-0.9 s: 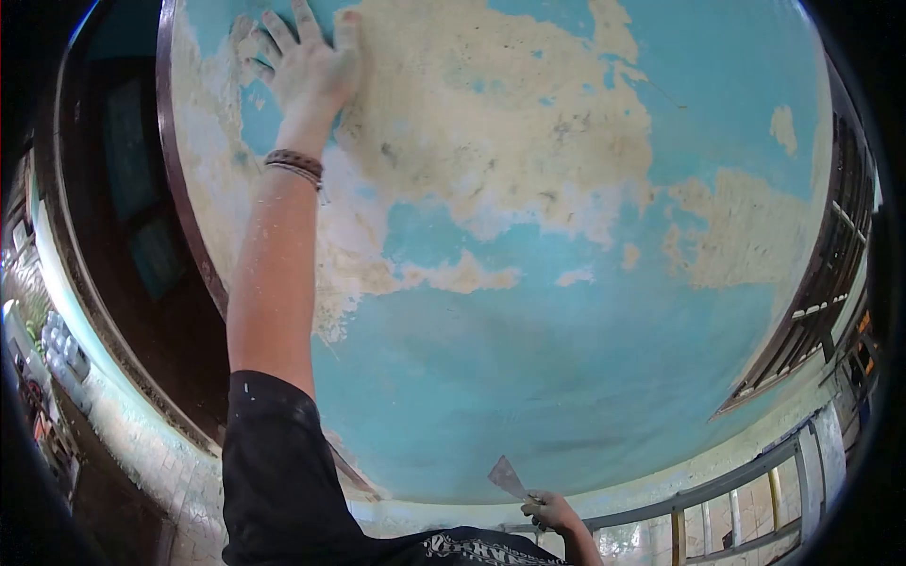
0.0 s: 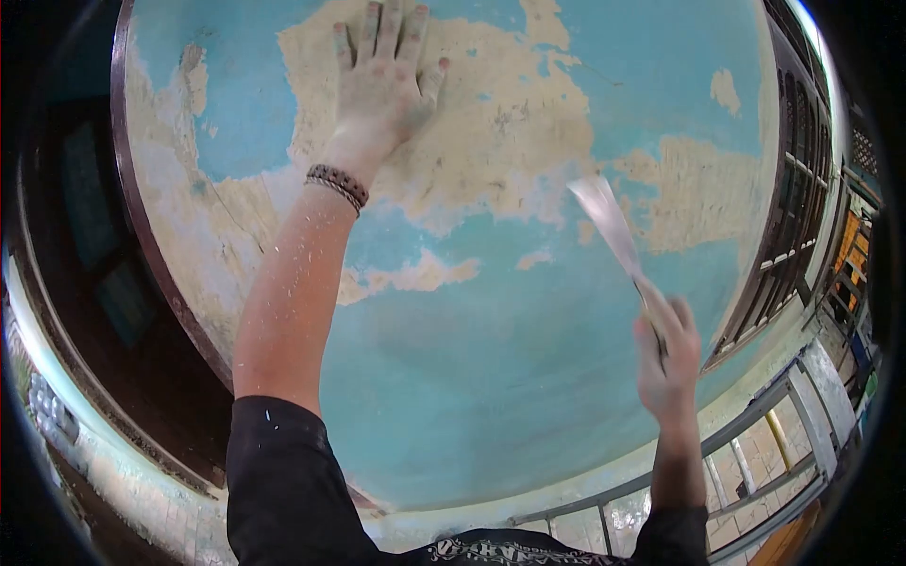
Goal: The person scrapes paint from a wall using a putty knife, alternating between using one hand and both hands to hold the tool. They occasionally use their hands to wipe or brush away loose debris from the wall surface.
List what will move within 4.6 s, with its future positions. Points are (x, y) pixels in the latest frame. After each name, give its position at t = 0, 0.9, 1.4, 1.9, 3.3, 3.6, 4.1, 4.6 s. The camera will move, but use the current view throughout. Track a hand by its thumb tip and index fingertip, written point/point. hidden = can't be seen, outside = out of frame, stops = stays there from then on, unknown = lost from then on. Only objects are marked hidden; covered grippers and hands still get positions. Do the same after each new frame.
metal putty knife: (623, 252) (538, 100) (522, 82) (440, 108) (443, 191) (453, 168) (448, 153) (448, 152)
right hand: (641, 322)/(644, 279) (562, 169)/(547, 121) (547, 161)/(533, 105) (457, 177)/(451, 132) (444, 245)/(452, 206) (457, 226)/(462, 181) (445, 227)/(453, 183) (455, 223)/(458, 180)

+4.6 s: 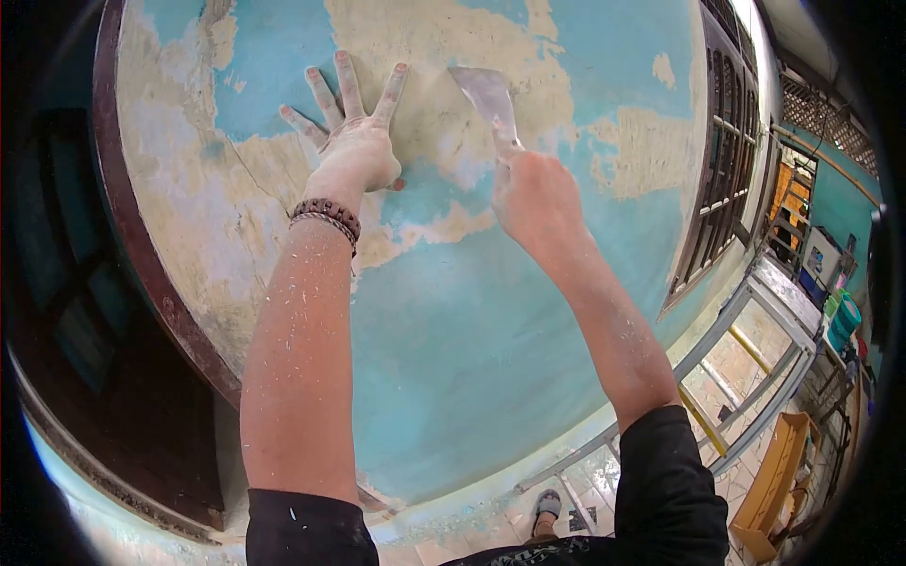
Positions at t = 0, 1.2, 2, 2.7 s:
metal putty knife: (497, 110) (459, 32) outside outside
right hand: (507, 164)/(500, 134) (473, 71)/(475, 87) (474, 47)/(479, 47) (461, 22)/(464, 14)

